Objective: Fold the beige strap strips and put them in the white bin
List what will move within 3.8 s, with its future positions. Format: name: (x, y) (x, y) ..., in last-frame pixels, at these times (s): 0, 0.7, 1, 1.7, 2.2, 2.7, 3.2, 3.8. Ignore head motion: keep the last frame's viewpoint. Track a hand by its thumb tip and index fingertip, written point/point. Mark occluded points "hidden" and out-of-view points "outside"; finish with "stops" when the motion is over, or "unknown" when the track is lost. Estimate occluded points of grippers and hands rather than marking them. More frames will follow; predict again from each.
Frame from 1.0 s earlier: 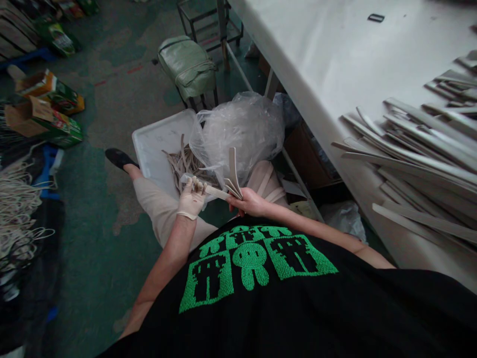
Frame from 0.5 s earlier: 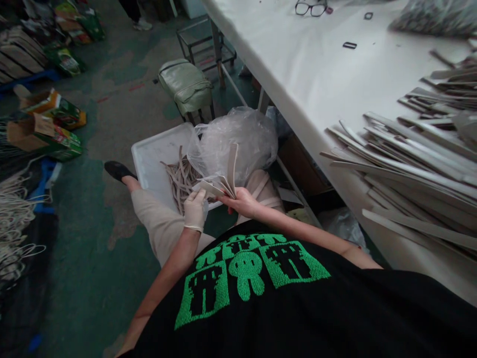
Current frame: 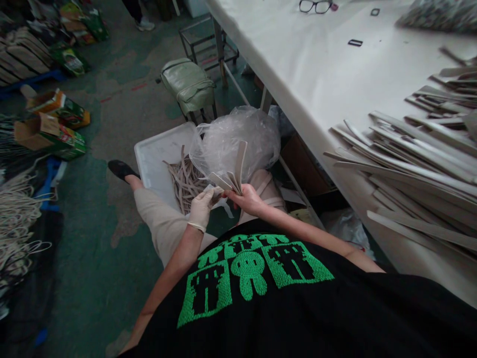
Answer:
bunch of beige strap strips: (236, 183) (230, 192) (231, 192) (234, 190) (233, 190) (232, 191) (237, 187) (226, 186)
single beige strap strip: (219, 189) (214, 190) (214, 189) (216, 188) (216, 188) (216, 192) (211, 193) (204, 190)
left hand: (215, 188)/(215, 191) (204, 183)/(209, 184) (203, 183)/(208, 185) (200, 184)/(207, 185) (204, 184)/(209, 186) (210, 189)/(211, 189) (204, 188)/(206, 188) (208, 189)/(211, 190)
right hand: (223, 192)/(225, 199) (226, 202)/(231, 208) (227, 202)/(231, 208) (227, 199)/(231, 206) (226, 199)/(230, 206) (229, 203)/(232, 209) (229, 200)/(234, 208) (223, 197)/(230, 205)

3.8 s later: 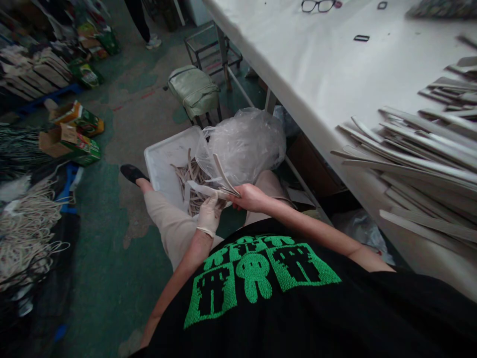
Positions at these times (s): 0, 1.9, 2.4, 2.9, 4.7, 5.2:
bunch of beige strap strips: (231, 187) (228, 218) (227, 197) (252, 203) (261, 180) (246, 179)
single beige strap strip: (210, 192) (217, 201) (219, 205) (217, 219) (205, 188) hidden
right hand: (229, 198)/(236, 206) (230, 211)/(226, 210) (234, 197)/(227, 195) (242, 225)/(244, 225) (245, 189)/(244, 191) (244, 157)/(242, 160)

